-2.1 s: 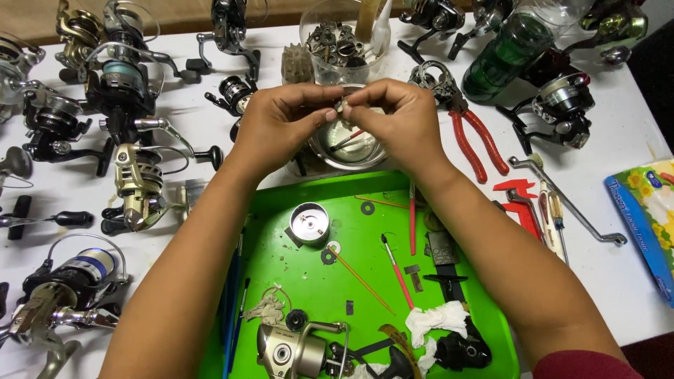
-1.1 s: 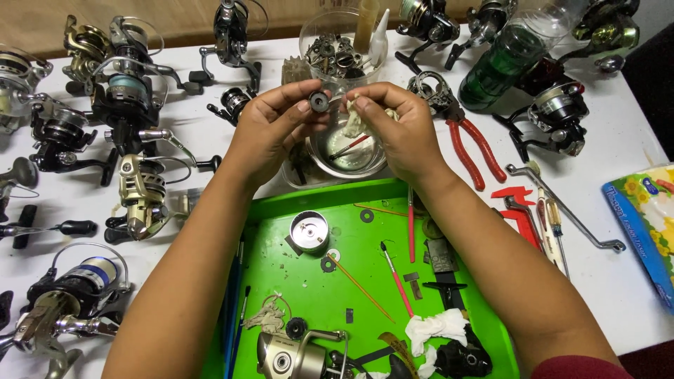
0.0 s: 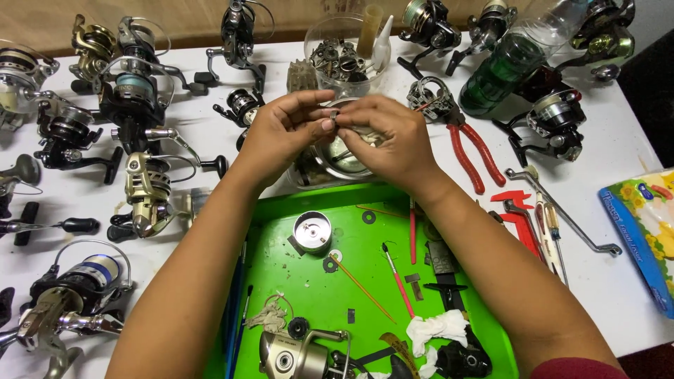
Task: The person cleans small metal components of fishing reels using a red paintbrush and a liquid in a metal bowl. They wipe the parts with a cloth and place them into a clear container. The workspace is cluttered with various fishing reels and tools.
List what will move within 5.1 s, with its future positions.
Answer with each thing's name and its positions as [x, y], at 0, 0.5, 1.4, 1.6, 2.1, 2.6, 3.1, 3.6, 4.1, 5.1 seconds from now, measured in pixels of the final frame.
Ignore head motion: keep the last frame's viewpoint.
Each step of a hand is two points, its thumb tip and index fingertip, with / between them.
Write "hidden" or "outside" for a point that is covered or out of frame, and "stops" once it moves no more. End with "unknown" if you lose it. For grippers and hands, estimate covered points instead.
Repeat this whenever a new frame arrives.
small dark round reel part: [334, 119] [338, 115] [337, 115] [337, 117] [336, 114] [335, 111] [335, 110] [332, 104] [343, 107] hidden
stained crumpled wiping cloth: [369, 135] [370, 127] [367, 125] [369, 125] [371, 113] [350, 126] [346, 119] [349, 113] [346, 132] [354, 121]
left hand: [332, 124]/[331, 96] [335, 127]/[335, 104] [334, 126]/[334, 97] [336, 129]/[336, 101] [331, 121]/[332, 91] [336, 127]/[335, 97] [339, 123]/[334, 94] [335, 119]/[331, 90] [337, 113]/[336, 96] [343, 111]/[343, 93]
right hand: [342, 127]/[338, 122] [349, 120]/[345, 112] [343, 126]/[355, 111] [345, 121]/[357, 110] [362, 105]/[363, 87] [344, 116]/[345, 102] [346, 112]/[347, 97] [348, 112]/[349, 102] [351, 113]/[352, 102] [341, 124]/[340, 103]

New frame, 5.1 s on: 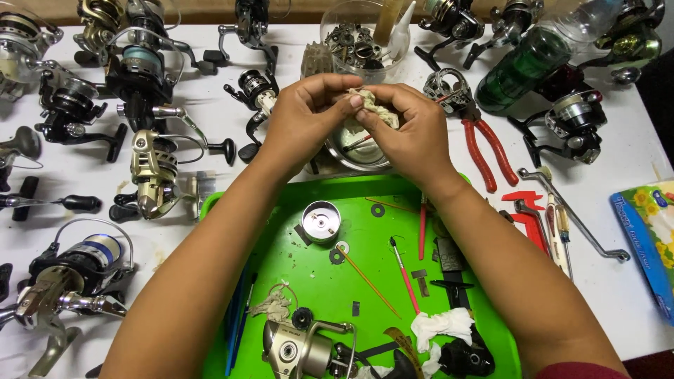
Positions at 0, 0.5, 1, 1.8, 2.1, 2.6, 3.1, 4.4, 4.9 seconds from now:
small dark round reel part: hidden hidden hidden hidden hidden [353, 84] [349, 86] [344, 95] [342, 93]
stained crumpled wiping cloth: [373, 109] hidden hidden [368, 88] [361, 92] [373, 101] [375, 105] [379, 115] [416, 56]
left hand: [362, 99]/[362, 80] [353, 120]/[358, 91] [346, 104]/[348, 86] [346, 91]/[344, 85] [342, 87]/[341, 85] [350, 89]/[352, 79] [354, 93]/[352, 67] [347, 104]/[344, 78] [338, 111]/[339, 78]
right hand: [358, 113]/[360, 89] [367, 106]/[360, 110] [335, 94]/[340, 95] [357, 94]/[361, 65] [360, 87]/[364, 66] [368, 80]/[366, 65] [352, 94]/[353, 86] [355, 107]/[347, 99] [413, 51]/[420, 21]

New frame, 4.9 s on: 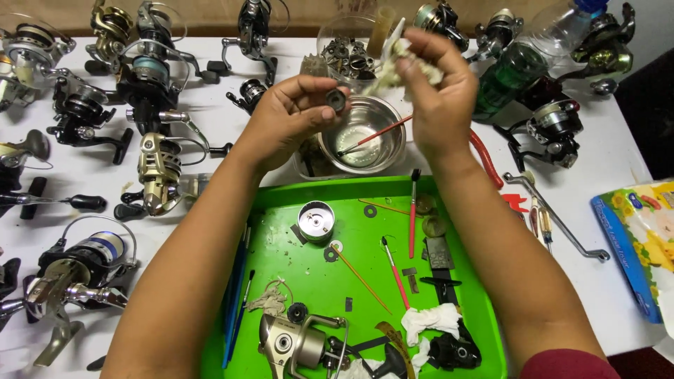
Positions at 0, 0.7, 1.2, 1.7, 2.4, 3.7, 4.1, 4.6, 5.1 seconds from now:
small dark round reel part: [336, 100] [342, 112] [333, 101] [270, 56] [293, 64] [334, 104] [343, 122] [369, 101] [351, 97]
stained crumpled wiping cloth: [402, 67] [364, 262] [341, 311] [306, 139] [298, 119] [311, 151] hidden hidden hidden
left hand: [332, 117]/[333, 87] [339, 115]/[348, 99] [331, 103]/[335, 87] [269, 58]/[264, 59] [287, 65]/[289, 48] [330, 100]/[340, 83] [341, 118]/[348, 85] [349, 112]/[357, 104] [343, 105]/[347, 100]
right hand: [399, 63]/[405, 37] [373, 254]/[362, 250] [344, 312]/[327, 299] [299, 118]/[304, 113] [304, 139]/[306, 142] [355, 171]/[354, 182] [351, 149]/[352, 106] [368, 111]/[370, 87] [354, 110]/[354, 87]

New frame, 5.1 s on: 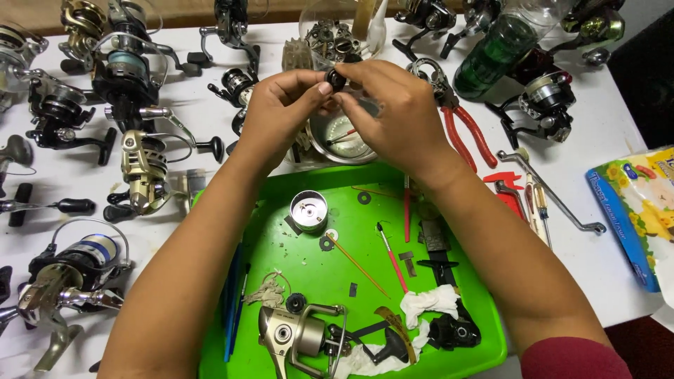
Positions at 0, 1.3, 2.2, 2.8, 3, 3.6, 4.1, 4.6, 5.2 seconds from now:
small dark round reel part: [336, 80] [336, 85] [333, 91] [332, 98] [330, 98] [332, 110] [330, 114] [333, 119] [328, 106]
left hand: [329, 89]/[333, 84] [336, 98]/[332, 71] [335, 103]/[331, 78] [333, 106]/[332, 85] [329, 104]/[331, 87] [325, 107]/[335, 97] [327, 109]/[335, 102] [332, 115]/[340, 107] [324, 111]/[332, 89]
right hand: [340, 93]/[338, 68] [340, 89]/[337, 81] [339, 99]/[335, 92] [339, 102]/[337, 96] [341, 100]/[338, 90] [364, 83]/[355, 89] [339, 105]/[336, 101] [354, 96]/[354, 101] [362, 96]/[373, 27]

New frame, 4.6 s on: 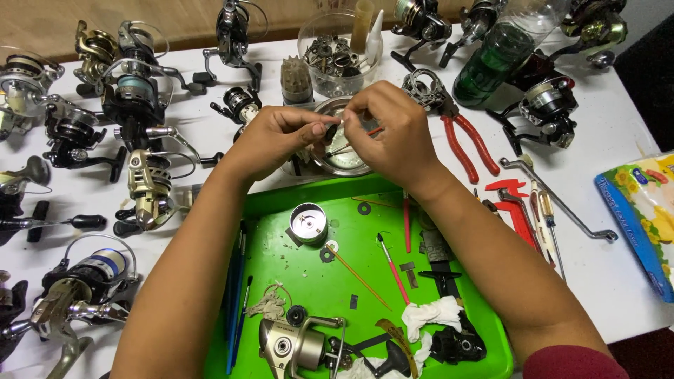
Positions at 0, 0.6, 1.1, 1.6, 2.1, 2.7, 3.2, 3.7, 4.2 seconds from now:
small dark round reel part: [330, 133] [325, 120] [336, 103] [352, 189] [365, 259] stops
flat dark washer: [363, 207] [363, 207] [363, 207] [363, 207] [363, 207] [361, 214] [358, 220] [345, 238] [366, 134]
left hand: [327, 130]/[336, 121] [319, 126]/[327, 104] [298, 90]/[303, 75] [269, 84]/[276, 110] [292, 103]/[290, 118] [287, 203]/[295, 196] [280, 205]/[290, 198] [304, 217]/[315, 201] [363, 133]/[371, 116]
right hand: [347, 110]/[347, 115] [355, 110]/[361, 45] [333, 111]/[337, 100] [360, 248]/[350, 241] [379, 240]/[362, 226] [375, 212]/[358, 203] [361, 221]/[367, 212] [349, 241]/[359, 249] [376, 148]/[380, 149]

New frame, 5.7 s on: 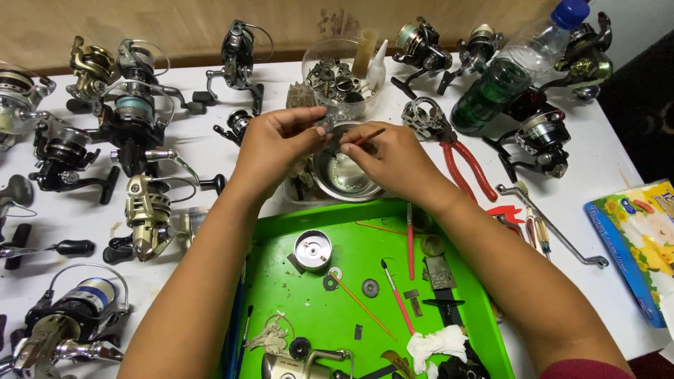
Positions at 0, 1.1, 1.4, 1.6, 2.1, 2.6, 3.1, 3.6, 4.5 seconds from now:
flat dark washer: [324, 125] [332, 136] [331, 141] [331, 140] [331, 140] [330, 138] [324, 136] [327, 138] [328, 141]
red paintbrush: [369, 137] [401, 147] [389, 159] [397, 155] [397, 158] [402, 155] [383, 164] [395, 160] [394, 161]
left hand: [328, 133]/[326, 113] [329, 147]/[332, 124] [328, 148]/[333, 126] [329, 149]/[334, 126] [330, 150]/[328, 119] [327, 149]/[325, 117] [319, 141]/[327, 124] stops
right hand: [347, 148]/[343, 144] [369, 145]/[369, 138] [363, 151]/[363, 144] [364, 151]/[364, 145] [366, 148]/[366, 142] [371, 142]/[370, 136] [358, 167]/[357, 163] [366, 150]/[364, 150] [363, 152]/[363, 152]

